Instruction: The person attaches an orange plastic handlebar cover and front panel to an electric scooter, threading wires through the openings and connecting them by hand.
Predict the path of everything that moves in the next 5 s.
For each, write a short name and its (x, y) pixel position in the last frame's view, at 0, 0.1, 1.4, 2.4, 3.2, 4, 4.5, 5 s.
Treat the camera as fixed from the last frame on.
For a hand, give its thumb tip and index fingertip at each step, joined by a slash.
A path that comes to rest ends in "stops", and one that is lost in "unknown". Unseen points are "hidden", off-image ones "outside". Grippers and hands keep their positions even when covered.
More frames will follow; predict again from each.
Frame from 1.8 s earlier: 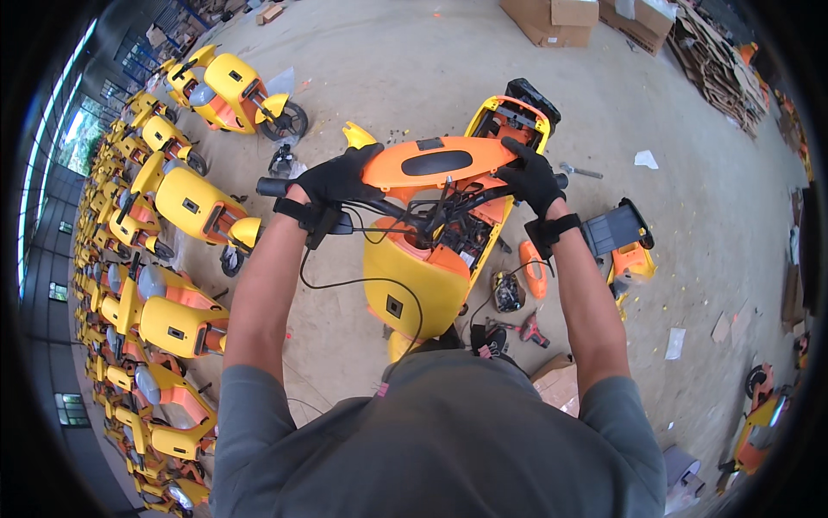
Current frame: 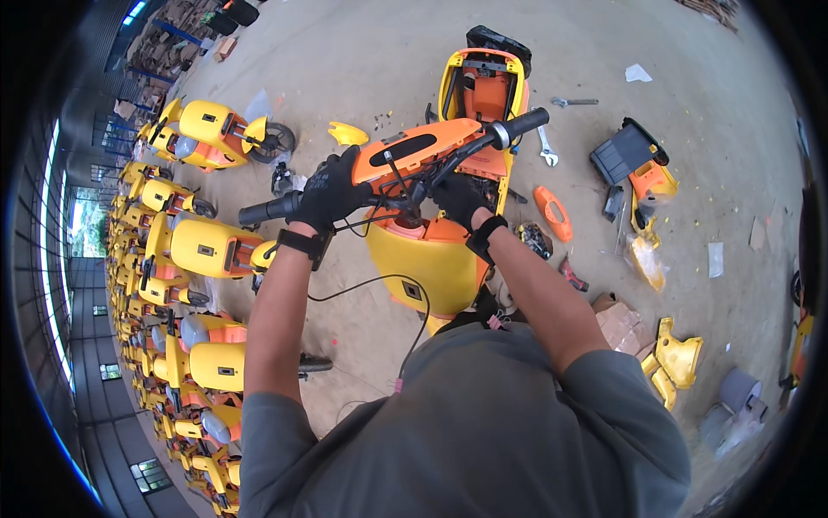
orange plastic handlebar cover: (414, 150) (414, 155) (421, 151) (418, 151) (432, 144) (415, 148) (402, 155) (397, 156)
left hand: (370, 189)/(355, 150) (371, 189)/(355, 151) (372, 185)/(362, 148) (376, 186)/(365, 157) (384, 181)/(373, 145) (383, 176)/(374, 153) (340, 142)/(337, 132) (349, 211)/(326, 172)
right hand: (427, 187)/(428, 187) (430, 189)/(433, 191) (429, 207)/(432, 185) (461, 112)/(467, 116) (491, 133)/(472, 117) (457, 154)/(439, 121) (452, 152)/(444, 122) (455, 146)/(436, 122)

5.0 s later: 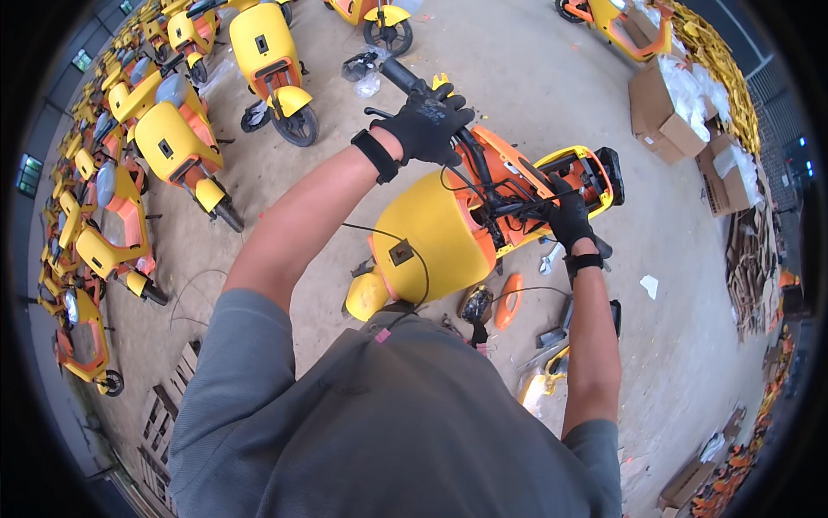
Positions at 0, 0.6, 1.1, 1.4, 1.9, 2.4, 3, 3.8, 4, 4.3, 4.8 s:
orange plastic handlebar cover: (515, 166) (512, 163) (512, 167) (515, 171) (522, 178) (520, 175) (521, 176) (500, 161) (508, 157) (504, 144) (506, 151)
left hand: (452, 157)/(469, 115) (516, 126)/(481, 131) (511, 134)/(481, 134) (501, 148)/(480, 135) (495, 147)/(503, 140) (498, 147)/(494, 135) (501, 143)/(486, 131) (445, 151)/(481, 126) (450, 132)/(482, 119) (429, 110)/(469, 100) (447, 122)/(480, 107)
right hand: (543, 204)/(551, 176) (542, 203)/(548, 177) (546, 210)/(549, 174) (543, 213)/(549, 174) (571, 190)/(569, 188) (558, 198)/(556, 190) (563, 203)/(558, 192) (545, 181)/(542, 175) (551, 185)/(548, 181) (553, 183)/(545, 183) (557, 190)/(548, 185)

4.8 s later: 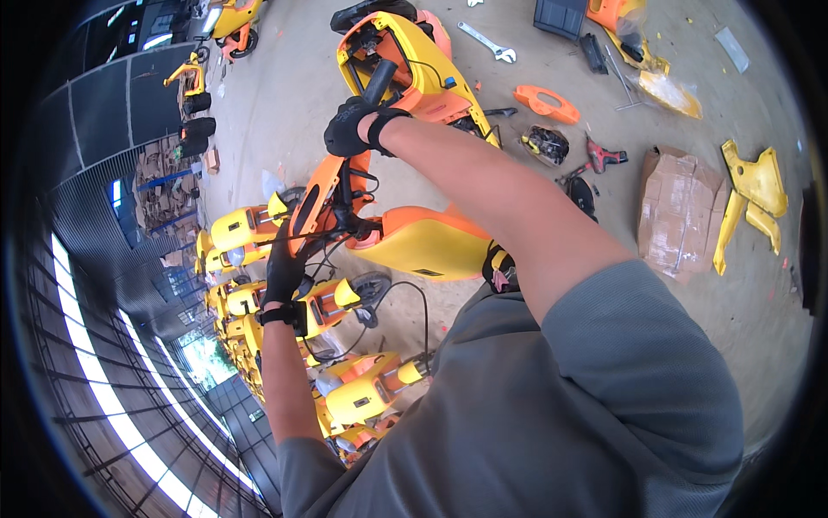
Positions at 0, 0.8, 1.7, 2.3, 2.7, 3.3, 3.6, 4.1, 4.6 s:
orange plastic handlebar cover: (316, 198) (332, 193) (339, 183) (335, 182) (337, 176) (341, 174) stops
left hand: (305, 247)/(288, 221) (315, 245)/(297, 223) (315, 241)/(300, 221) (317, 239)/(301, 214) (335, 229)/(308, 206) (332, 222)/(306, 206) (333, 224)/(308, 206) (337, 212)/(311, 192) (338, 211)/(311, 191)
right hand: (337, 143)/(343, 142) (350, 135)/(358, 135) (364, 122)/(364, 115) (359, 125)/(355, 111) (351, 123)/(355, 115) (361, 119)/(368, 111) (358, 122)/(364, 115) stops

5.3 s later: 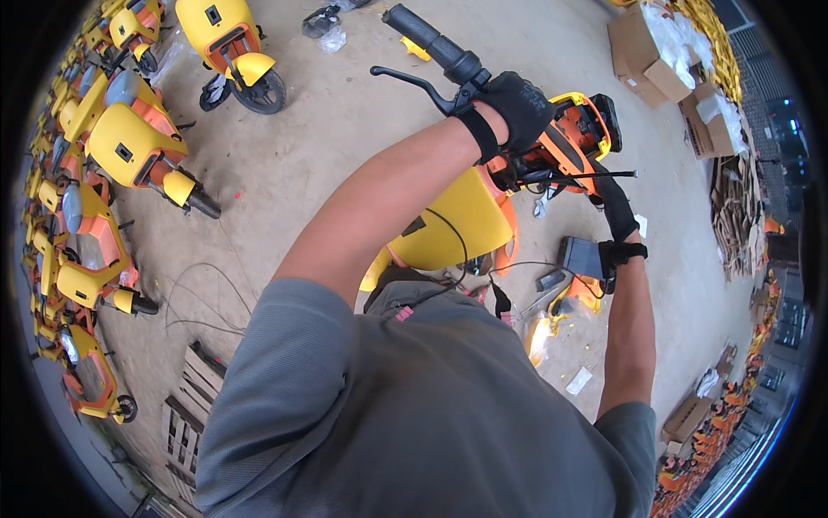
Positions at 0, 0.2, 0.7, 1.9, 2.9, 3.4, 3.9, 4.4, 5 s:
orange plastic handlebar cover: (561, 150) (569, 149) (572, 135) (576, 128) (546, 132) (547, 117) (559, 113) (563, 113) (566, 113)
left hand: (522, 132)/(536, 116) (555, 150)/(545, 126) (597, 98)/(577, 95) (582, 96)/(576, 84) (508, 124)/(528, 86) (469, 74)/(507, 59) (489, 62)/(497, 54) (494, 72)/(518, 62) (496, 73)/(514, 57)
right hand: (595, 181)/(592, 164) (591, 209)/(592, 169) (594, 196)/(596, 168) (589, 190)/(598, 158) (574, 179)/(587, 150) (589, 174)/(590, 158) (589, 176)/(594, 162) (586, 167)/(598, 152) (585, 168)/(606, 152)

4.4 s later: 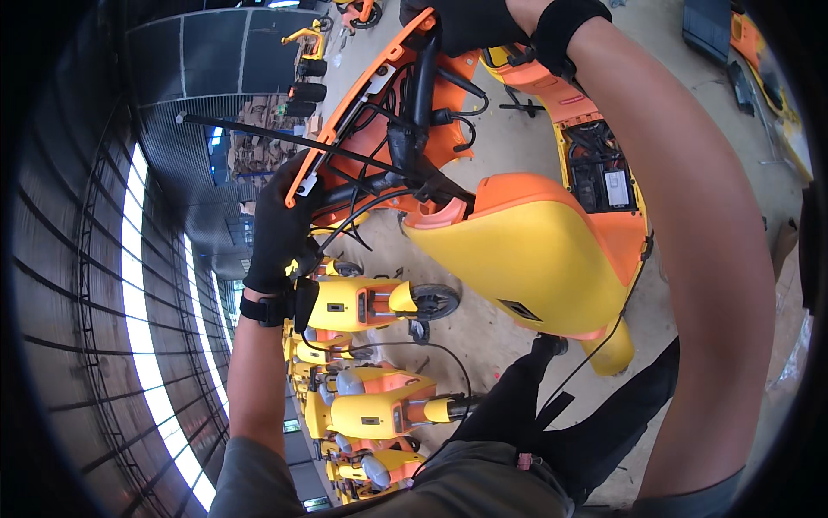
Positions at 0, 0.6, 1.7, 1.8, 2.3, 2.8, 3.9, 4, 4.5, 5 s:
orange plastic handlebar cover: (356, 98) (350, 98) (379, 113) (379, 112) (381, 110) (384, 108) (390, 102) stops
left hand: (320, 189)/(315, 157) (313, 192)/(309, 164) (324, 200)/(327, 165) (325, 200)/(327, 167) (326, 197)/(327, 164) (332, 198)/(331, 164) (350, 174)/(347, 152) (351, 171)/(348, 150) (359, 164)/(355, 150) (361, 166)/(357, 151)
right hand: (442, 37)/(425, 17) (443, 40)/(416, 7) (467, 123)/(478, 124) (464, 122)/(478, 124) (458, 87)/(457, 88) (466, 89)/(470, 78) (401, 187)/(398, 188) (405, 178)/(395, 176) (401, 200)/(403, 205) (354, 230)/(363, 190)

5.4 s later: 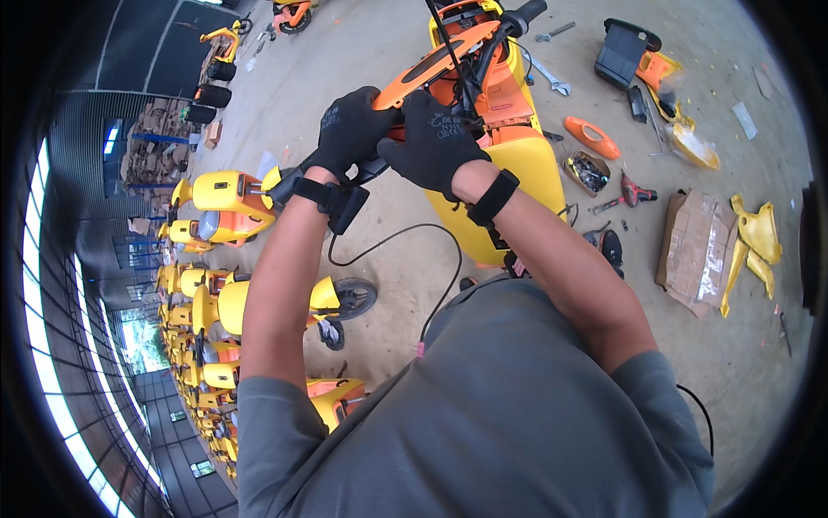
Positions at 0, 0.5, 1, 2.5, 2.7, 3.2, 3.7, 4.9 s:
orange plastic handlebar cover: (432, 66) (431, 66) (432, 66) (431, 67) (433, 66) (427, 67) (414, 75) (433, 55)
left hand: (401, 110)/(381, 106) (397, 108)/(380, 103) (397, 107)/(381, 103) (387, 116)/(376, 106) (390, 111)/(380, 102) (386, 113)/(376, 105) (372, 123)/(366, 105) (409, 109)/(403, 74)
right hand: (380, 143)/(405, 114) (393, 155)/(418, 120) (400, 160)/(427, 114) (480, 53)/(497, 43) (496, 34)/(489, 26) (494, 32)/(478, 15) (475, 40)/(463, 24) (478, 35)/(469, 22)

